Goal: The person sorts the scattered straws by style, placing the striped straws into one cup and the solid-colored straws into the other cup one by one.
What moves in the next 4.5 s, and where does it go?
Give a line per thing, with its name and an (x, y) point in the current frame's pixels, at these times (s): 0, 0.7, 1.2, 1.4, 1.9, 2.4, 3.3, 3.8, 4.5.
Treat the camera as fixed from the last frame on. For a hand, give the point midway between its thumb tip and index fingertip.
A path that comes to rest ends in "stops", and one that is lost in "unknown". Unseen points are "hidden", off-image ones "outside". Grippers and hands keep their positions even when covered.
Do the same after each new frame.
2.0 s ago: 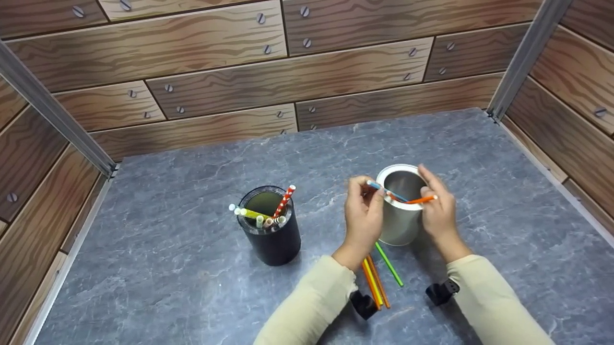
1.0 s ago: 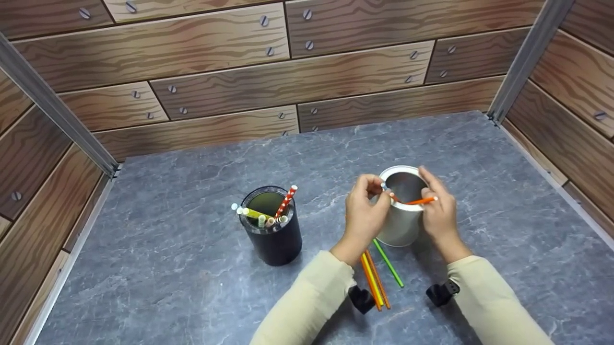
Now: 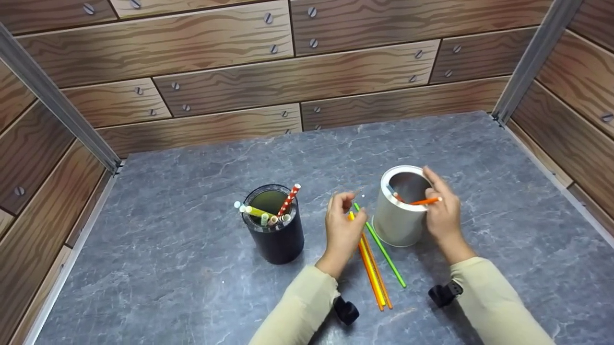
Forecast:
orange straw: (365, 261) (365, 261) (364, 262) (364, 262) (357, 264) (354, 264) (353, 264) (352, 265) (360, 249)
left hand: (366, 207) (362, 228) (362, 231) (362, 232) (364, 233) (362, 234) (361, 232) (360, 229) (360, 208)

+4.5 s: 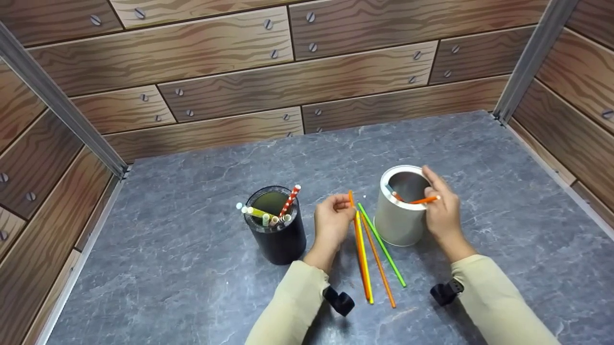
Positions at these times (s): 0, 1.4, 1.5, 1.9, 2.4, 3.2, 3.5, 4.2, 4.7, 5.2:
orange straw: (359, 247) (354, 201) (353, 197) (353, 190) (361, 190) (369, 189) (380, 193) (392, 194) (395, 195) (401, 196)
left hand: (361, 208) (340, 181) (339, 180) (336, 184) (345, 188) (356, 189) (368, 194) (384, 196) (389, 197) (379, 203)

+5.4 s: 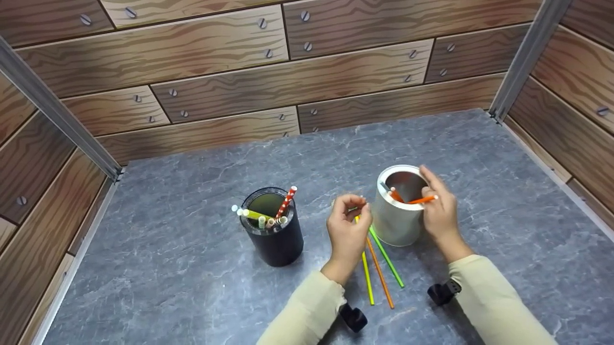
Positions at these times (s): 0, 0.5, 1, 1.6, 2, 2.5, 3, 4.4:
yellow straw: (365, 258) (365, 258) (365, 257) (363, 257) (355, 257) (349, 259) (346, 259) (348, 243)
left hand: (372, 207) (366, 225) (367, 230) (366, 231) (366, 233) (369, 233) (368, 234) (355, 217)

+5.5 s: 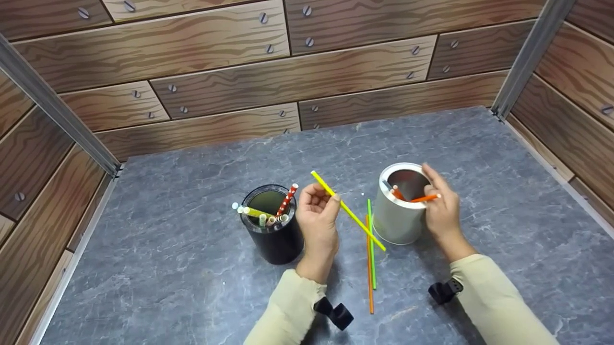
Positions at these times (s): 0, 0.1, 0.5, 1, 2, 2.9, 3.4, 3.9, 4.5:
yellow straw: (348, 211) (349, 209) (354, 201) (354, 193) (379, 187) (392, 189) (397, 194) stops
left hand: (341, 197) (341, 196) (345, 196) (342, 194) (372, 193) (385, 194) (379, 206) (375, 225) (372, 233)

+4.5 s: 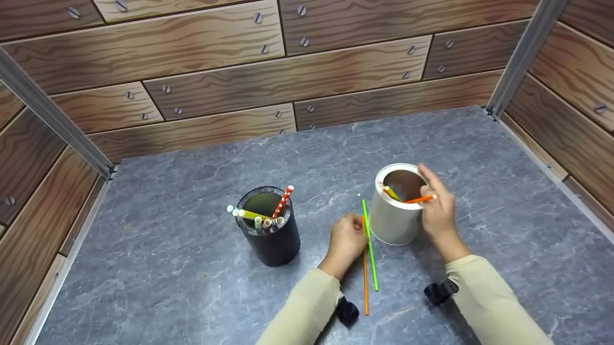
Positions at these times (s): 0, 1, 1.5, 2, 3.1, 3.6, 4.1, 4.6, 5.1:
orange straw: (365, 265) (355, 265) (357, 262) (354, 264) (349, 245) (351, 228) (352, 212) (345, 202) (343, 193)
left hand: (369, 234) (371, 236) (368, 235) (365, 236) (348, 218) (343, 206) (339, 196) (326, 192) (327, 196)

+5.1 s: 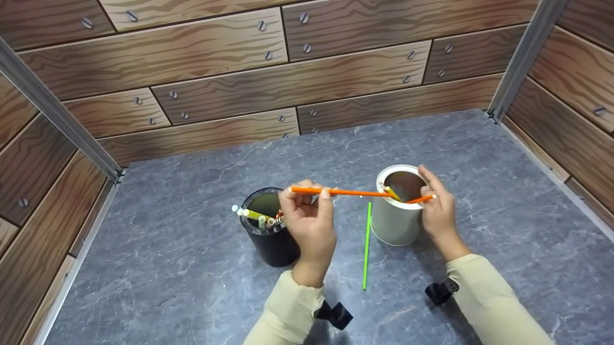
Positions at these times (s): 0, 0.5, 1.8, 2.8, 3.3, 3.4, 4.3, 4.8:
orange straw: (344, 193) (363, 196) (383, 192) (391, 195) stops
left hand: (329, 195) (354, 200) (378, 196) (382, 200) (375, 210) (377, 215) (373, 230) (370, 232)

